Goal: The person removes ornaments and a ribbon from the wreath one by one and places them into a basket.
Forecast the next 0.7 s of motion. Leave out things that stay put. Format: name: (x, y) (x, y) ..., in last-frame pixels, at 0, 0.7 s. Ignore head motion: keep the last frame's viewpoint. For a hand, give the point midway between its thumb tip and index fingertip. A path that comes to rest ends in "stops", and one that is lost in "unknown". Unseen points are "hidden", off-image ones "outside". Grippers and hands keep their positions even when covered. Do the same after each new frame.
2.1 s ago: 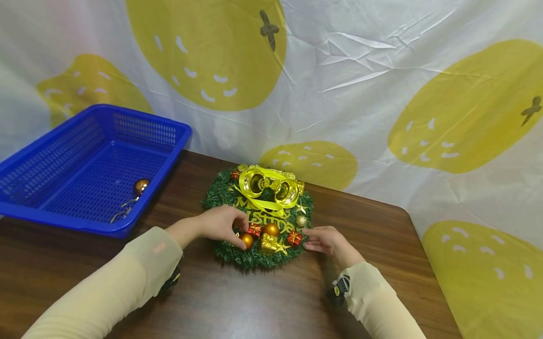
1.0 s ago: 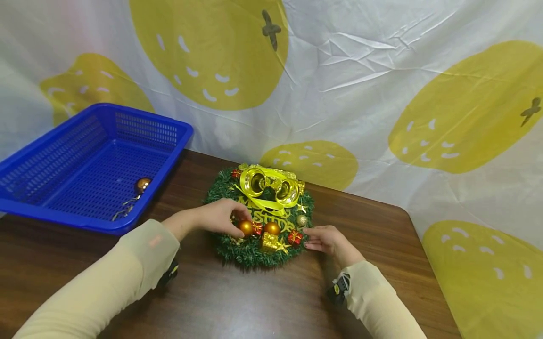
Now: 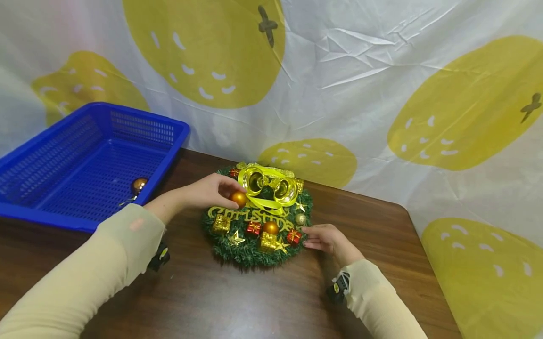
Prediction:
orange ball ornament: (238, 199) (225, 179)
left hand: (247, 199) (236, 180)

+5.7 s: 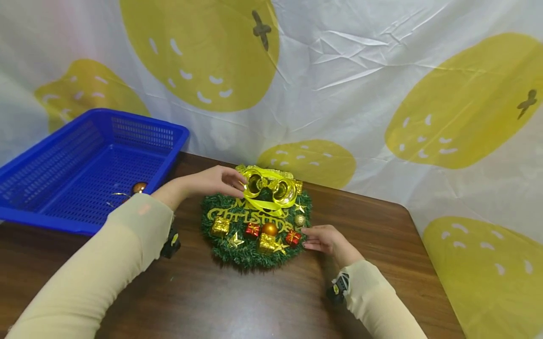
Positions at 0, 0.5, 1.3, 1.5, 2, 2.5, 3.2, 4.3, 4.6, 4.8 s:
orange ball ornament: (270, 230) (270, 230) (270, 230) (270, 229) (270, 228) (269, 220) (265, 208) (257, 192) (252, 187) (246, 183)

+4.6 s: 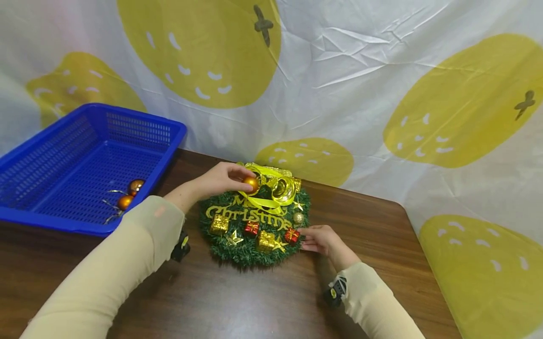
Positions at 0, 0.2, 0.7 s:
orange ball ornament: (251, 185) (245, 181) (222, 159)
left hand: (258, 182) (253, 179) (233, 160)

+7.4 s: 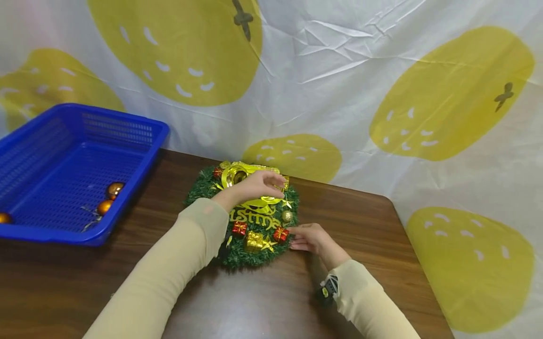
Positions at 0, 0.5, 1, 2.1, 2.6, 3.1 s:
small pale gold ball ornament: (287, 216) (287, 216) (287, 213) (288, 206) (280, 198) (274, 190)

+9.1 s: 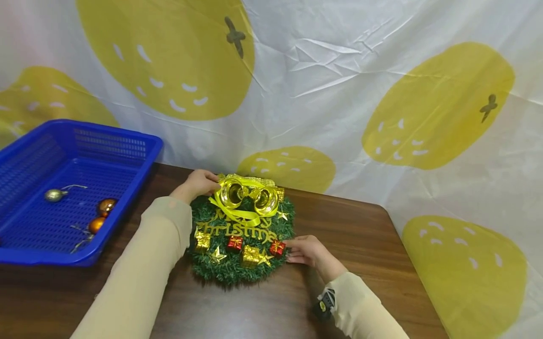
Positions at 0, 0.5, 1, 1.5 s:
yellow ribbon: (240, 214) (239, 214) (238, 214) (229, 210)

